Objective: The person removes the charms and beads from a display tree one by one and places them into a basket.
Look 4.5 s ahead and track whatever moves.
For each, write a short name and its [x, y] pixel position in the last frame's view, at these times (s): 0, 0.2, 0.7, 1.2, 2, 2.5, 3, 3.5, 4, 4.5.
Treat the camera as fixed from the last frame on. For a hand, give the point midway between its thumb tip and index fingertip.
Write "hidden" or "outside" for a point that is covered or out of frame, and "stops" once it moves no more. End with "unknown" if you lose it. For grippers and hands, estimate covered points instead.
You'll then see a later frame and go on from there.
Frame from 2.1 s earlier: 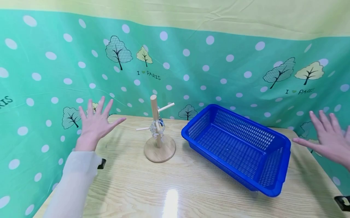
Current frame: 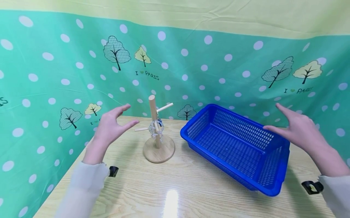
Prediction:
key ring with blue charm: [160, 122] [160, 122] [160, 122] [160, 122] [160, 122] [160, 122] [160, 122] [160, 122] [162, 117] [167, 114]
left hand: [131, 114] [134, 117] [140, 125] [138, 129] stops
right hand: [270, 116] [262, 112] [238, 106] [212, 103] [180, 108] [165, 115] [155, 117] [154, 116] [159, 112] [165, 110]

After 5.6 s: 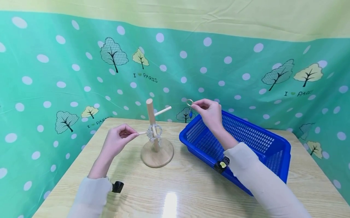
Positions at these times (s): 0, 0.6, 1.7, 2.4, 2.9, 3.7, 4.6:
key ring with blue charm: [190, 109] [206, 111] [210, 123] [208, 132] [207, 132] [205, 134] [206, 140]
right hand: [190, 105] [207, 107] [212, 120] [211, 130] [210, 130] [203, 132] [207, 137]

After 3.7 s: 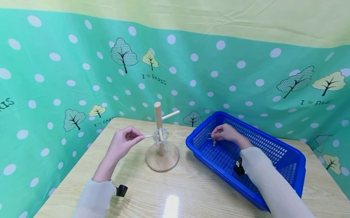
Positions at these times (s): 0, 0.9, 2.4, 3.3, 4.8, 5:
right hand: [211, 137] [215, 142] [213, 129] [197, 125] [168, 134] [167, 135]

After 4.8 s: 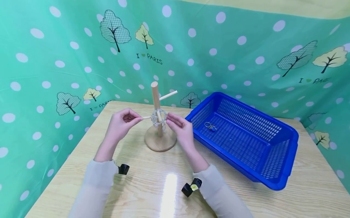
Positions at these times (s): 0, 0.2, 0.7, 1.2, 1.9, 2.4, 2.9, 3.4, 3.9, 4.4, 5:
clear bead bracelet: [159, 117] [159, 117] [158, 118] [159, 119] [160, 122] [162, 126] [167, 129] [173, 128] [182, 121] [196, 106] [207, 95]
right hand: [165, 118] [164, 118] [163, 119] [165, 121] [166, 125] [168, 128] [172, 128] [177, 125] [186, 117] [199, 102] [209, 90]

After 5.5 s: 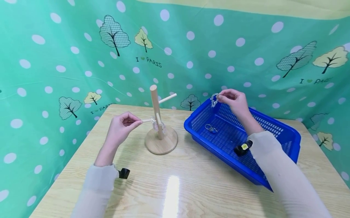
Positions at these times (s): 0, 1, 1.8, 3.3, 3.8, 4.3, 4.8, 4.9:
clear bead bracelet: [214, 100] [216, 122] [219, 122] stops
right hand: [218, 94] [220, 117] [225, 118] [217, 105] [207, 103] [198, 107] [188, 116] [188, 116]

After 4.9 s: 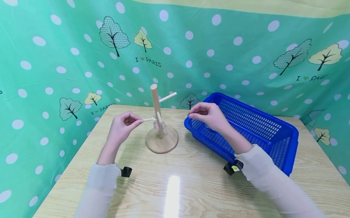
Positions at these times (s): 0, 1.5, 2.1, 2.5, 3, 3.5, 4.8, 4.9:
pale translucent bead loop: [165, 128] [165, 128] [165, 128] [165, 128] [164, 127] [164, 127] [162, 120] [162, 118]
right hand: [188, 115] [180, 132] [170, 129] [165, 123] [161, 120] [159, 121] [158, 111] [159, 110]

